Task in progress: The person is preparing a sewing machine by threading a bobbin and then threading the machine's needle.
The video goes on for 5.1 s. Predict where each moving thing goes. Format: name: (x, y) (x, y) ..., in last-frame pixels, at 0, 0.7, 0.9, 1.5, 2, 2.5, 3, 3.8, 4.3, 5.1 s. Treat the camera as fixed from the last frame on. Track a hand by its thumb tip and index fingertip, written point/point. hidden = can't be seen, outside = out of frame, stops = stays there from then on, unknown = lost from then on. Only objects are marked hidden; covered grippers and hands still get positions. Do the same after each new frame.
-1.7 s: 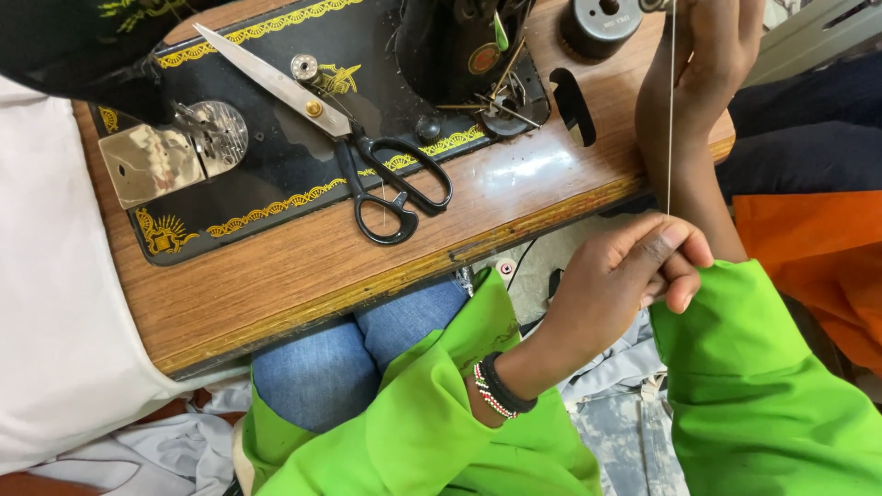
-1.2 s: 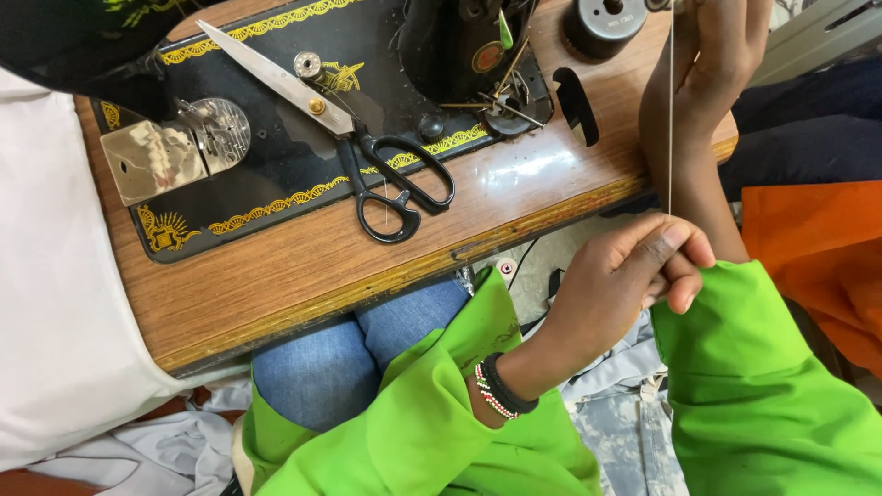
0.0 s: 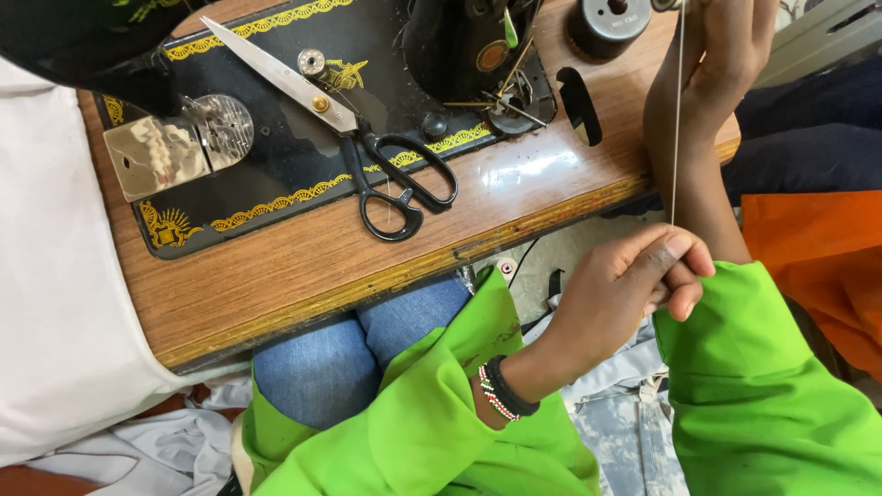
bobbin full of white thread: (667, 3) outside outside outside outside outside (447, 351) (427, 440) (514, 377) (881, 295)
thin metal screwdriver: hidden outside outside outside outside (542, 163) (420, 352) (393, 441) (480, 367) outside
white bobbin thread: (678, 117) (661, 118) (659, 119) (659, 123) (653, 128) (631, 137) (542, 235) (336, 466) (396, 399) (538, 334)
left hand: (681, 234)/(704, 278) (655, 229)/(680, 268) (651, 229)/(679, 267) (651, 230)/(674, 270) (654, 236)/(677, 277) (614, 245)/(633, 280) (431, 391)/(423, 364) (276, 494)/(276, 492) outside (324, 390)/(362, 386)
right hand: outside/(695, 37) outside/(695, 25) outside/(697, 36) outside/(688, 14) outside/(688, 5) outside/(676, 17) (468, 342)/(465, 323) (445, 444)/(449, 430) (533, 375)/(538, 365) (852, 309)/(824, 294)

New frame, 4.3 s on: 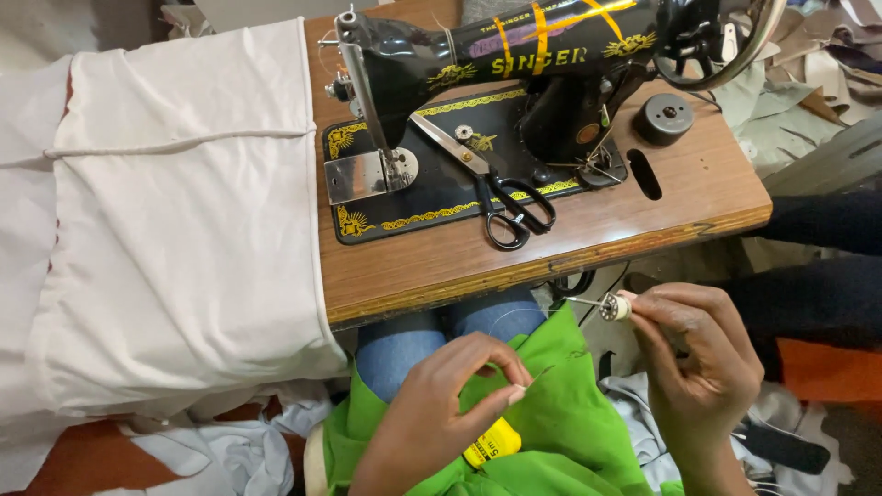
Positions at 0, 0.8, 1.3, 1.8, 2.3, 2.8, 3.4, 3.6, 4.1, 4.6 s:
bobbin full of white thread: (615, 307) (864, 249) outside (861, 234) (796, 214) (734, 195) (683, 210) (706, 186) (716, 98) (715, 103)
thin metal screwdriver: (590, 302) outside hidden hidden hidden (710, 187) (663, 208) (684, 179) (699, 97) (699, 101)
white bobbin thread: (531, 317) (623, 305) (645, 323) (632, 344) (678, 337) (667, 288) (650, 213) (681, 225) (719, 167) (712, 173)
left hand: (522, 385)/(518, 388) (436, 360)/(460, 371) (311, 355)/(315, 343) (265, 382)/(271, 365) (323, 394)/(326, 395) (721, 278)/(713, 225) (620, 204)/(632, 234) (659, 252)/(663, 281) (715, 220)/(705, 245) (703, 233)/(707, 242)
right hand: (629, 305)/(633, 297) (846, 257)/(830, 257) outside unknown

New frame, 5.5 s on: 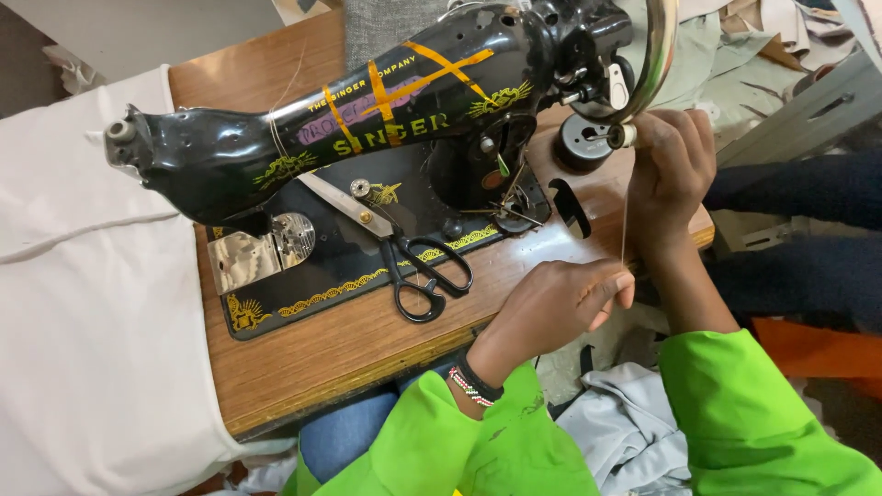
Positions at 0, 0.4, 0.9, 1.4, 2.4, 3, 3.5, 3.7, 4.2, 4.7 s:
bobbin full of white thread: (622, 135) (620, 135) (620, 135) (620, 135) (617, 136) (614, 134) (615, 134) (613, 135) (612, 135) (555, 252)
thin metal screwdriver: (602, 136) (599, 137) (600, 136) (600, 136) (597, 137) (594, 136) (595, 135) (594, 135) (593, 137) (533, 255)
left hand: (624, 276)/(623, 301) (621, 277)/(626, 299) (614, 279)/(614, 306) (613, 278)/(615, 305) (613, 275)/(612, 303) (613, 274)/(614, 301) (612, 273)/(615, 300) (614, 274)/(617, 300) (614, 272)/(618, 297) (543, 342)/(533, 299)
right hand: (649, 119)/(623, 123) (639, 121)/(621, 129) (636, 118)/(627, 136) (639, 120)/(628, 138) (635, 118)/(625, 138) (636, 120)/(627, 139) (635, 120)/(627, 140) (635, 121)/(626, 141) (637, 121)/(625, 143) (580, 243)/(557, 250)

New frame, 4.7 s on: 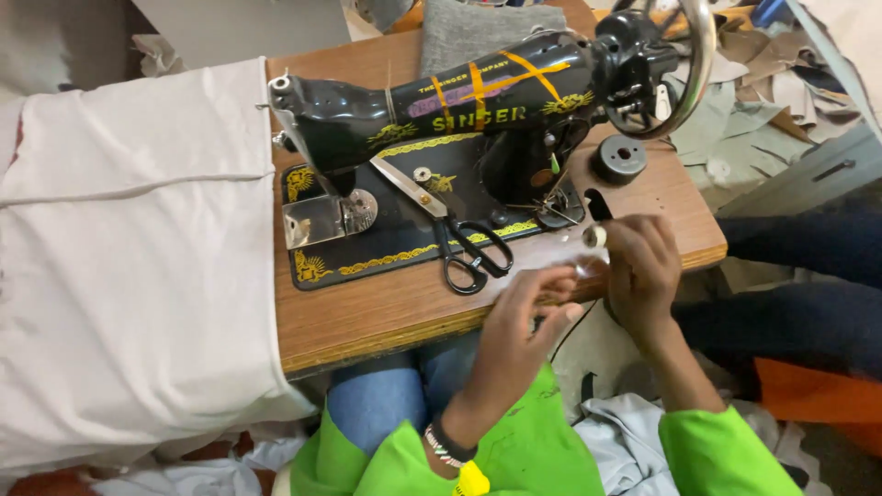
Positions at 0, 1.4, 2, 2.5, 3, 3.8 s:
black-handled scissors: (436, 208) (436, 208) (444, 209) (523, 399) (474, 457) hidden
bobbin full of white thread: (594, 237) (449, 367) (419, 364) (383, 359) (377, 361) (555, 258)
white bobbin thread: hidden hidden (447, 367) (410, 364) (420, 367) hidden
left hand: (580, 306)/(572, 273) (452, 378)/(455, 360) (414, 376)/(414, 354) (376, 369)/(376, 360) (371, 370)/(369, 363) (545, 264)/(547, 253)
right hand: (617, 230)/(596, 236) (498, 270)/(498, 251) (463, 271)/(478, 260) (561, 495)/(520, 477) outside unknown

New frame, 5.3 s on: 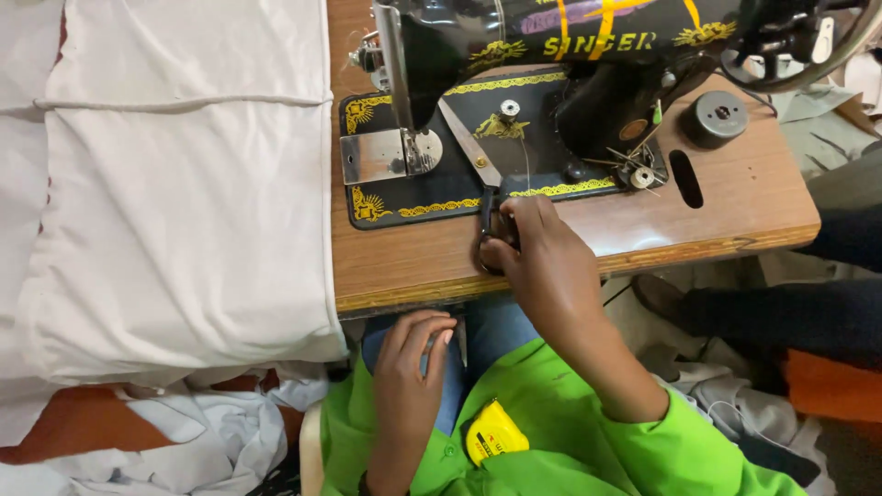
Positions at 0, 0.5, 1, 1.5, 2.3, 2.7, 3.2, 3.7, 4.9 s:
small silver bobbin: (510, 109) (505, 108) (494, 378) (459, 439) hidden hidden hidden hidden hidden
left hand: (443, 332)/(454, 325) (430, 325)/(439, 319) (491, 376)/(496, 351) (473, 433)/(476, 417) (432, 356)/(442, 339) (394, 302)/(391, 283) (433, 258)/(435, 242) (415, 310)/(418, 295) (483, 356)/(485, 339)
right hand: (494, 247)/(509, 223) (507, 127)/(488, 92) (508, 389)/(487, 321) (510, 430)/(492, 427) outside (568, 210)/(551, 213) (571, 189)/(564, 184) (571, 189)/(563, 185) (507, 184)/(508, 172)

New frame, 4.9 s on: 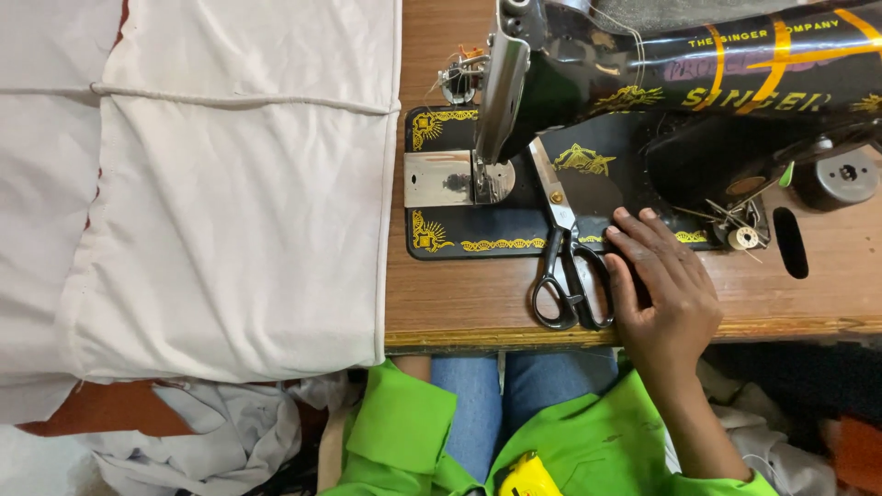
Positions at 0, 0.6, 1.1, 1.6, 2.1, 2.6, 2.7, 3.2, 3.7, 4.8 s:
black-handled scissors: (562, 215) (562, 215) (562, 215) (562, 215) (562, 215) (562, 215) (562, 215) (562, 215) (562, 215) (586, 252)
white needle thread: hidden hidden (461, 87) (454, 135) (423, 254) (483, 227) (489, 222) (464, 241) stops
left hand: (518, 393)/(520, 373) (516, 422)/(524, 390) (471, 95)/(453, 75) (435, 154)/(436, 159) (379, 323)/(399, 294) (517, 386)/(521, 395) (486, 361)/(487, 363) (471, 135)/(464, 141) (476, 130)/(467, 130) (487, 328)/(491, 332)
right hand: (601, 248)/(604, 233) (633, 264)/(614, 249) (639, 270)/(619, 257) (644, 266)/(621, 258) (645, 268)/(619, 260) (497, 264)/(464, 233) (500, 274)/(474, 271) (475, 316)/(455, 312) (480, 328)/(459, 319) (619, 328)/(603, 317)

